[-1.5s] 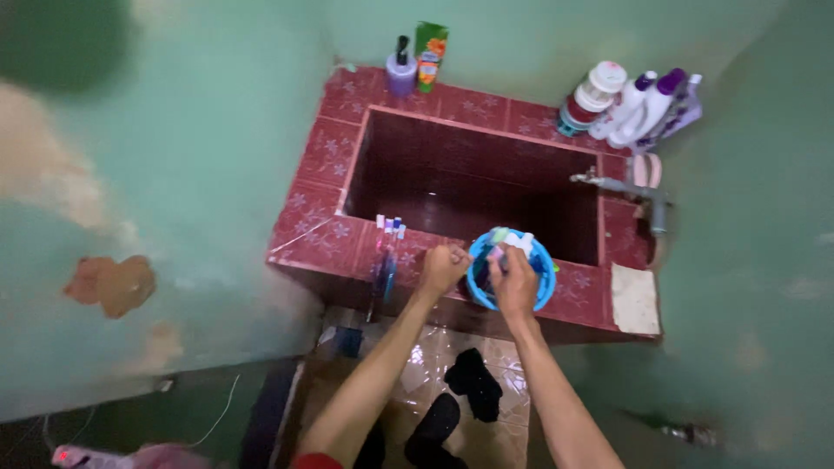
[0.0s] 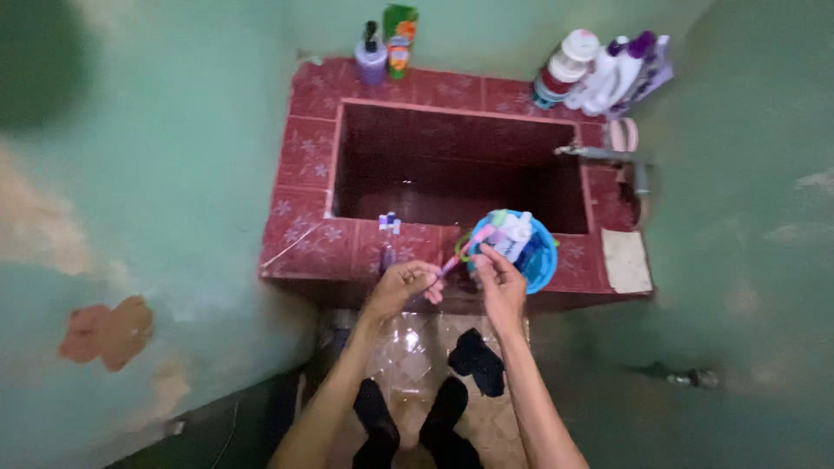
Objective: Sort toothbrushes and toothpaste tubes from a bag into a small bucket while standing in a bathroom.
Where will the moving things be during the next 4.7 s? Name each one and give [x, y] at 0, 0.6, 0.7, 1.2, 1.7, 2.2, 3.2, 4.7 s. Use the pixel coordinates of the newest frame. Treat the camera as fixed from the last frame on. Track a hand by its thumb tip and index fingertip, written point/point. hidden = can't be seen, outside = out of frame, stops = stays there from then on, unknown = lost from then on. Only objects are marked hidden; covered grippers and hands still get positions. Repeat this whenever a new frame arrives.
pink toothbrush: [464, 251] [560, 232] [559, 228] [500, 238] [498, 235] hidden hidden hidden
purple toothbrush: [383, 244] [383, 244] [383, 244] [390, 249] [397, 243] [546, 232] hidden hidden
blue toothbrush: [390, 244] [390, 244] [390, 244] [390, 244] [390, 244] [390, 244] [386, 247] [497, 242]
toothbrush with pale pink head: [395, 250] [395, 250] [395, 250] [395, 250] [395, 250] [395, 250] [395, 250] [424, 226]
left hand: [431, 277]/[439, 272] [407, 251]/[408, 250] [404, 254]/[399, 259] [385, 262]/[383, 259] [396, 257]/[392, 261] [508, 253]/[509, 244] [391, 257]/[386, 261] [425, 253]/[422, 241]
right hand: [482, 257]/[482, 247] [555, 234]/[559, 233] [556, 226]/[560, 226] [489, 237]/[496, 234] [491, 235]/[496, 230] [528, 247]/[535, 228] [486, 251]/[497, 243] [492, 254]/[503, 244]

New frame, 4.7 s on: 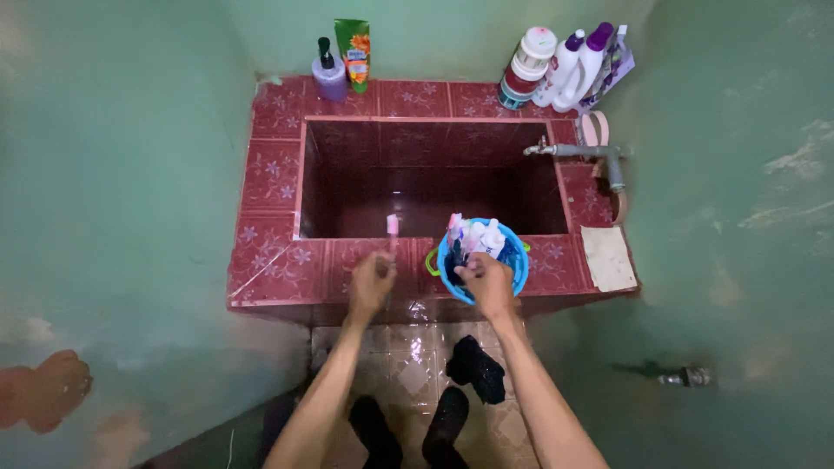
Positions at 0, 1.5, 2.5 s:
small blue bucket: [482, 262] [484, 271] [363, 239]
toothbrush with pale pink head: [391, 244] [452, 260] hidden
left hand: [394, 271]/[391, 259] [449, 267]/[443, 259] [329, 247]/[323, 246]
right hand: [458, 269]/[469, 257] [512, 283]/[518, 282] [398, 247]/[402, 245]

